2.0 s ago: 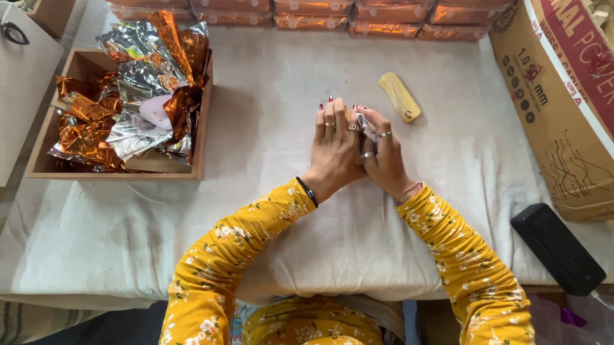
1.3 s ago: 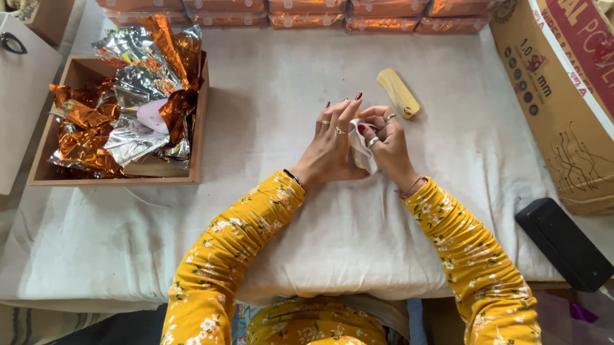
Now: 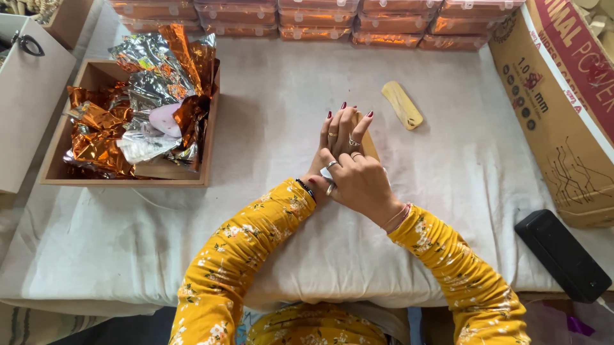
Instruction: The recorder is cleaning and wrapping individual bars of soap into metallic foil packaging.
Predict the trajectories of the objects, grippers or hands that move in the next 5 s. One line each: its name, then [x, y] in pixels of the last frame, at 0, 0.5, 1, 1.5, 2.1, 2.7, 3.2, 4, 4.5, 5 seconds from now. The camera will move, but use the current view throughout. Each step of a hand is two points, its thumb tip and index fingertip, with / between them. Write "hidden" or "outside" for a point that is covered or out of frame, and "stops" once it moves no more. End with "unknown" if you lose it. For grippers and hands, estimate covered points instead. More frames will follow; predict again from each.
pale yellow soap bar: [366, 144] [367, 144] [370, 145] [370, 147] [371, 146] [365, 144] [363, 150] [338, 113] [343, 114] [353, 125]
white wiping cloth: [328, 172] [327, 174] [327, 178] [380, 189] [324, 182] [380, 122] [368, 120] [373, 129] [383, 128] [376, 123]
left hand: [355, 138]/[366, 111] [358, 138]/[367, 113] [363, 145]/[376, 120] [363, 148]/[374, 121] [368, 148]/[379, 123] [378, 168]/[362, 112] [375, 162]/[367, 117] [335, 113]/[336, 98] [320, 104]/[356, 109] [338, 116]/[355, 110]
right hand: [313, 178]/[326, 151] [314, 177]/[326, 149] [316, 177]/[320, 152] [315, 180]/[324, 160] [317, 180]/[326, 157] [389, 129]/[398, 116] [372, 138]/[368, 119] [399, 121]/[382, 111] [381, 133]/[385, 110] [387, 134]/[393, 112]

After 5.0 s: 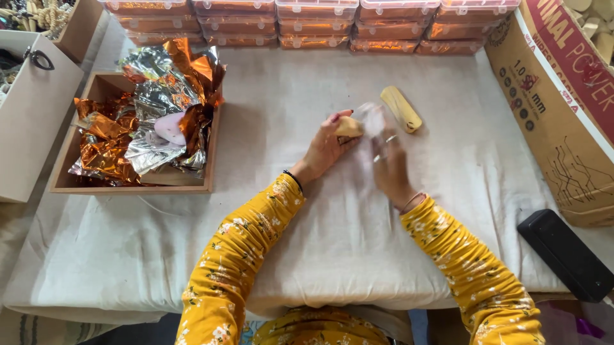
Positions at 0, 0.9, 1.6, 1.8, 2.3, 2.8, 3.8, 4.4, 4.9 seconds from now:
pale yellow soap bar: [348, 127] [330, 149] [335, 149] [332, 143] [334, 135] [333, 143] [345, 138] [337, 140] [329, 141]
white wiping cloth: [370, 125] [345, 133] [345, 126] [343, 130] [348, 124] [348, 121] [334, 146] [353, 131] [341, 133]
left hand: [333, 118]/[351, 113] [317, 106]/[349, 111] [324, 113]/[358, 119] [319, 111]/[355, 121] [329, 119]/[353, 121] [309, 108]/[350, 114] [317, 112]/[354, 117] stops
right hand: [381, 134]/[387, 113] [357, 161]/[338, 131] [360, 160]/[344, 127] [356, 158]/[339, 127] [344, 162]/[347, 123] [335, 167]/[347, 123] [333, 163]/[335, 134] [363, 148]/[357, 121] [359, 156]/[343, 131]

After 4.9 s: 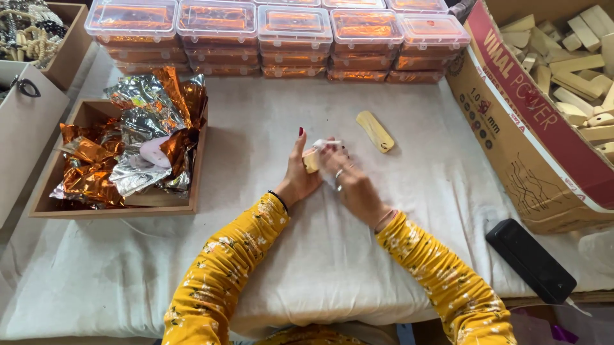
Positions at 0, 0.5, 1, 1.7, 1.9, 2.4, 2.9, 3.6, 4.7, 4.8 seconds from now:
pale yellow soap bar: [315, 161] [328, 154] [330, 153] [318, 160] [329, 152] [334, 149] [332, 147] [314, 158] [331, 152] [334, 150]
white wiping cloth: [325, 152] [318, 156] [309, 170] [330, 153] [304, 169] [314, 163] [312, 159] [326, 151] [307, 168] [315, 161]
right hand: [343, 174]/[328, 150] [339, 180]/[321, 157] [331, 184]/[312, 165] [346, 170]/[334, 144] [323, 184]/[305, 166] [333, 181]/[318, 161] [332, 178]/[318, 162] [344, 171]/[336, 151] [327, 184]/[316, 165] [328, 179]/[321, 162]

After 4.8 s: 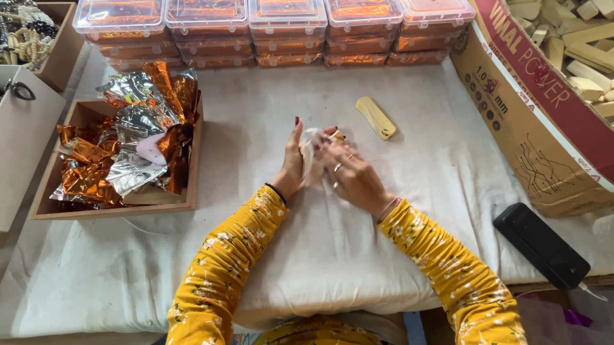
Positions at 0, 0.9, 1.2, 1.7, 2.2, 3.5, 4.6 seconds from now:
pale yellow soap bar: [332, 141] [329, 150] [317, 157] [338, 138] [336, 139] [336, 138] [318, 157]
white wiping cloth: [313, 153] [322, 152] [324, 148] [315, 151] [312, 158] [314, 157] [328, 140]
right hand: [326, 171]/[318, 153] [336, 166]/[326, 152] [336, 165]/[328, 147] [332, 169]/[324, 150] [335, 174]/[313, 157] [334, 171]/[319, 159] [339, 161]/[331, 145]

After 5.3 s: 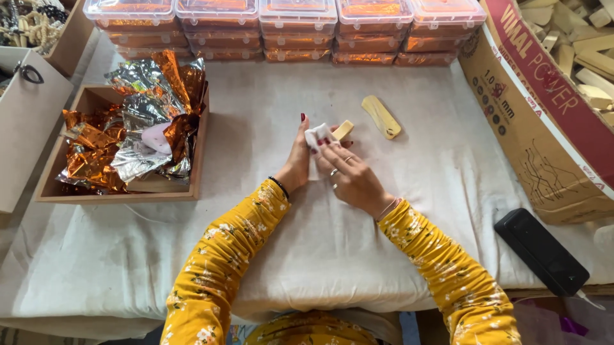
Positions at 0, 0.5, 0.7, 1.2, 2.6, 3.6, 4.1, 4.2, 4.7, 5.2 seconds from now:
pale yellow soap bar: [340, 132] [342, 131] [332, 150] [323, 149] [337, 137] [336, 139] [323, 151] [326, 152] stops
white wiping cloth: [318, 141] [317, 142] [343, 126] [347, 134] [316, 146] [315, 144] [323, 138] [342, 134] [345, 132] [324, 150]
left hand: [304, 115]/[342, 128] [303, 116]/[340, 128] [307, 117]/[343, 131] [283, 116]/[335, 120] [293, 116]/[343, 126] [291, 118]/[342, 127] [295, 117]/[342, 127] [298, 120]/[339, 129] [297, 120]/[338, 130] [310, 117]/[350, 131]
right hand: [336, 166]/[323, 151] [337, 165]/[320, 148] [350, 147]/[345, 129] [346, 150]/[350, 138] [336, 168]/[324, 148] [327, 168]/[315, 151] [341, 164]/[326, 150] [351, 154]/[340, 137] [354, 153]/[344, 132] [335, 171]/[327, 145]

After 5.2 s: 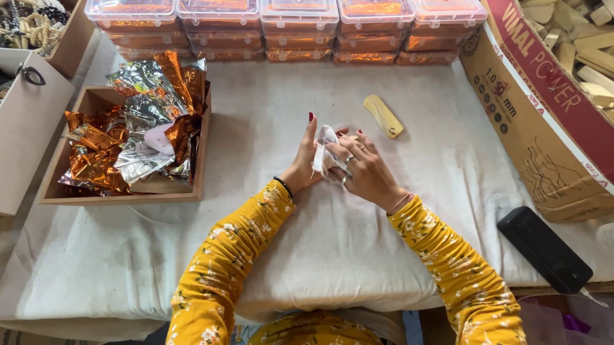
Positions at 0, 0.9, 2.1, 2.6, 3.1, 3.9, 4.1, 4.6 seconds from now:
pale yellow soap bar: [332, 150] [340, 147] [362, 155] [355, 138] [363, 162] [333, 127] [354, 141] [362, 155]
white wiping cloth: [325, 149] [352, 128] [376, 131] [397, 132] [371, 142] [354, 141] [375, 128] [370, 129]
left hand: [311, 115]/[351, 130] [349, 153]/[336, 112] [366, 168]/[358, 159] [352, 146]/[353, 148] [371, 176]/[354, 174] [342, 135]/[334, 131] [340, 134]/[334, 131] [365, 162]/[364, 148]
right hand: [336, 169]/[328, 143] [362, 145]/[350, 126] [385, 133]/[377, 128] [408, 123]/[384, 114] [378, 131]/[370, 129] [351, 148]/[351, 128] [376, 130]/[368, 132] [374, 135]/[375, 125]

